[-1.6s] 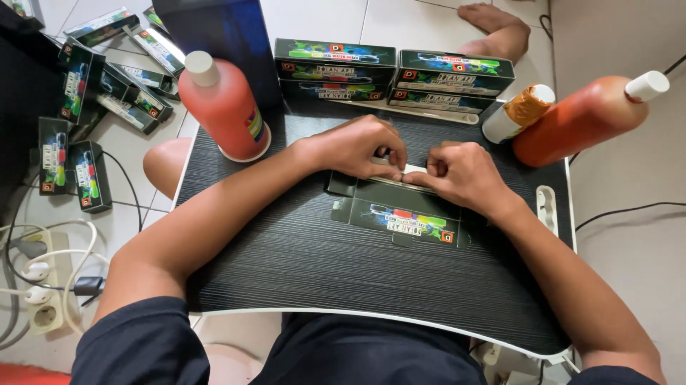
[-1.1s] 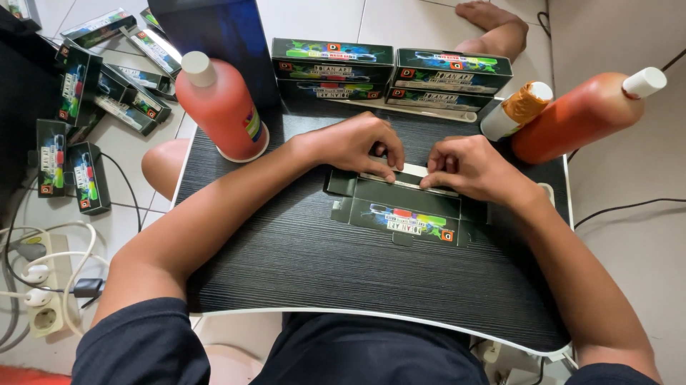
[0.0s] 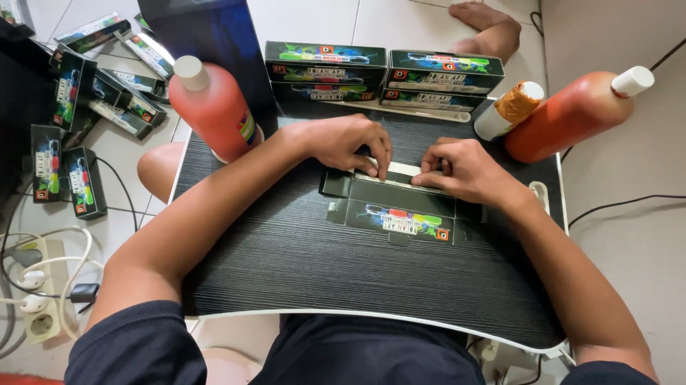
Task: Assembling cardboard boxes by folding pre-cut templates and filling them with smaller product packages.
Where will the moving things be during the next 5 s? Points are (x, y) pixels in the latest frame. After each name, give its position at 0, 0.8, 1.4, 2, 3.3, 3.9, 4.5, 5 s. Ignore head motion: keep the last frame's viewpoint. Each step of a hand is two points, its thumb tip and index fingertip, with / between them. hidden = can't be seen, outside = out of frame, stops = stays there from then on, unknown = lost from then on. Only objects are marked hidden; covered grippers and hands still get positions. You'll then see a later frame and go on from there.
left hand: (377, 181)/(386, 181) (364, 176)/(389, 179) (374, 179)/(387, 178) (384, 180)/(387, 179) (385, 175)/(390, 180) (387, 184)/(397, 178) (368, 178)/(388, 170) (389, 176)/(397, 148)
right hand: (418, 184)/(425, 174) (437, 191)/(433, 177) (434, 191)/(432, 176) (431, 192)/(430, 179) (421, 183)/(428, 176) (422, 186)/(430, 175) (440, 189)/(431, 173) (424, 220)/(425, 156)

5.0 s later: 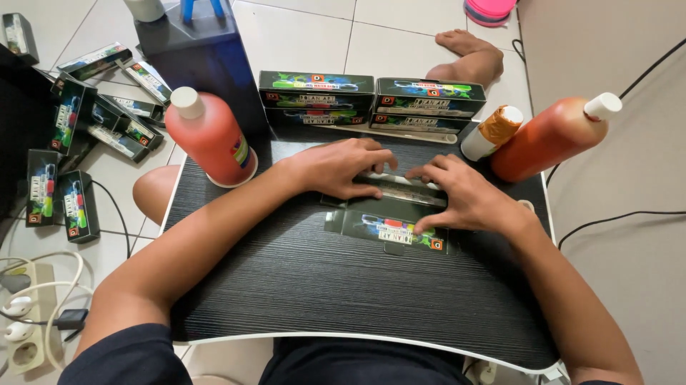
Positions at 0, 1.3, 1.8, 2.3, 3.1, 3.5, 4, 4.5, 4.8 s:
printed black cardboard box template: (394, 213) (402, 207) (396, 208) (397, 207) (395, 206) (393, 207) (394, 205) (397, 199) (399, 196)
left hand: (380, 197)/(387, 170) (390, 201)/(389, 189) (384, 197)/(382, 197) (363, 194)/(373, 195) (362, 188)/(350, 188) (362, 191)/(346, 187) (351, 189)/(338, 182) (361, 205)/(370, 172) (363, 190)/(365, 172)
right hand: (415, 238)/(414, 177) (416, 211)/(416, 195) (401, 209)/(405, 203) (429, 199)/(431, 203) (413, 191)/(440, 204) (425, 196)/(443, 199) (439, 195)/(458, 200) (424, 199)/(432, 188) (427, 210)/(435, 184)

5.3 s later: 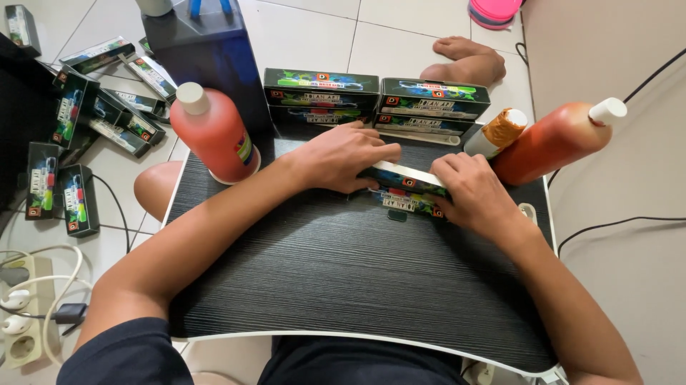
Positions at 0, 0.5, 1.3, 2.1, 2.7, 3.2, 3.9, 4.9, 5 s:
left hand: (373, 184)/(393, 160) (367, 184)/(394, 172) (384, 188)/(394, 170) (387, 203)/(393, 193) (367, 200)/(381, 199) (358, 199)/(370, 195) (372, 170)/(372, 171) (368, 211)/(375, 185) (373, 199)/(375, 185)
right hand: (432, 200)/(435, 179) (438, 213)/(437, 190) (425, 199)/(426, 178) (412, 210)/(422, 201) (417, 217)/(438, 205) (432, 220)/(441, 204) (443, 196)/(443, 196) (426, 227)/(429, 197) (429, 215)/(430, 197)

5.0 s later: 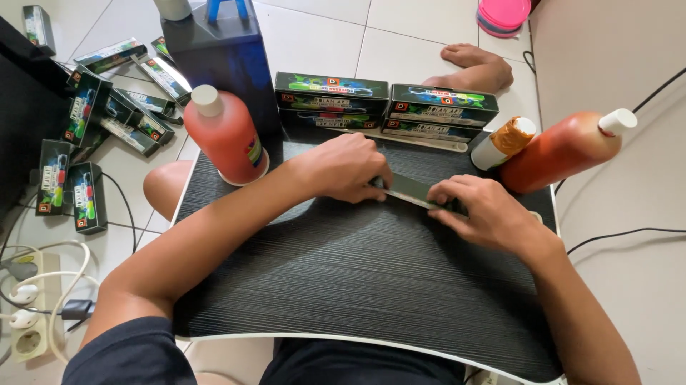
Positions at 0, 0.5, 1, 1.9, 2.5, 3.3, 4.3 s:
printed black cardboard box template: (408, 191) (402, 190) (407, 191) (414, 184) (413, 177) stops
left hand: (380, 201)/(381, 187) (383, 204)/(378, 190) (398, 204)/(384, 182) (376, 194)/(382, 181) (377, 168)/(379, 142) (370, 161)/(368, 161) (363, 163)/(365, 168)
right hand: (435, 218)/(436, 200) (415, 208)/(422, 207) (405, 215)/(418, 204) (442, 206)/(439, 187) (447, 188)/(461, 166) (467, 184)/(461, 176) (466, 186)/(460, 179)

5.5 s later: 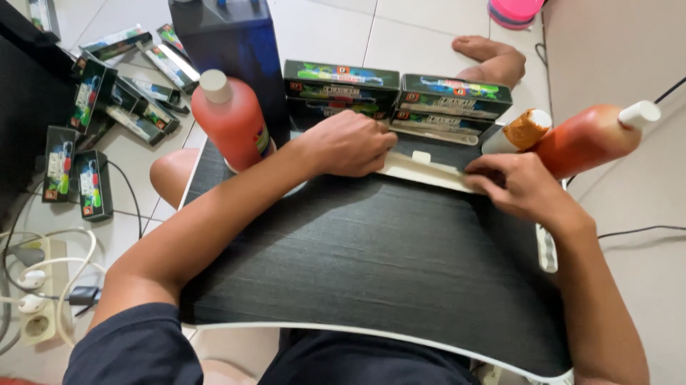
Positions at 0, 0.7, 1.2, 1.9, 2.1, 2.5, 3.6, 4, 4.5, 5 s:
printed black cardboard box template: (423, 171) (419, 185) (418, 186) (423, 181) (423, 179) (426, 172) stops
left hand: (381, 151)/(372, 147) (381, 157)/(389, 146) (388, 171)/(377, 163) (386, 209)/(382, 171) (378, 229)/(376, 176) (391, 173)/(386, 166) (401, 179)/(392, 169) (387, 180)/(390, 174) (387, 182)/(391, 173) (385, 187)/(393, 176)
right hand: (473, 183)/(470, 173) (463, 183)/(462, 172) (457, 198)/(461, 183) (437, 223)/(441, 198) (442, 236)/(444, 203) (461, 189)/(457, 178) (425, 183)/(454, 184) (449, 191)/(459, 184) (448, 185)/(455, 179) (435, 197)/(450, 181)

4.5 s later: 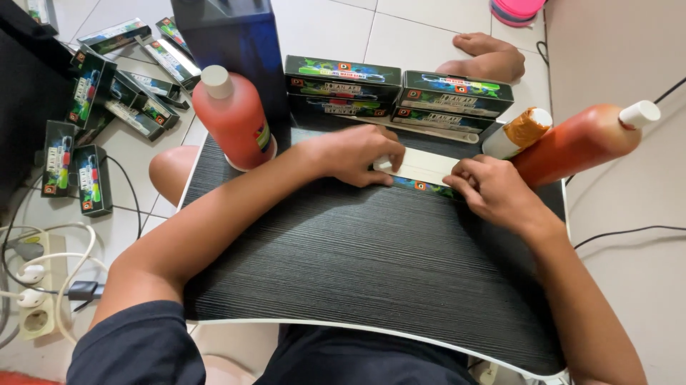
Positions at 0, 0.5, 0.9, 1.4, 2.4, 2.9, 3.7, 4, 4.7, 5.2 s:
printed black cardboard box template: (421, 172) (423, 174) (424, 172) (422, 183) (423, 180) (421, 187) (421, 186) (422, 186) (430, 181) (424, 176)
left hand: (387, 182)/(392, 173) (385, 187)/(394, 176) (379, 184)/(402, 163) (384, 210)/(382, 189) (408, 214)/(389, 194) (391, 213)/(380, 191) (355, 195)/(387, 192) (361, 218)/(384, 190) (377, 181)/(384, 176) (379, 165)/(386, 164)
right hand: (448, 186)/(455, 180) (435, 197)/(451, 182) (445, 209)/(450, 180) (439, 231)/(450, 220) (420, 213)/(447, 202) (443, 225)/(449, 207) (465, 233)/(454, 213) (460, 239)/(457, 218) (472, 213)/(473, 206) (467, 195)/(469, 187)

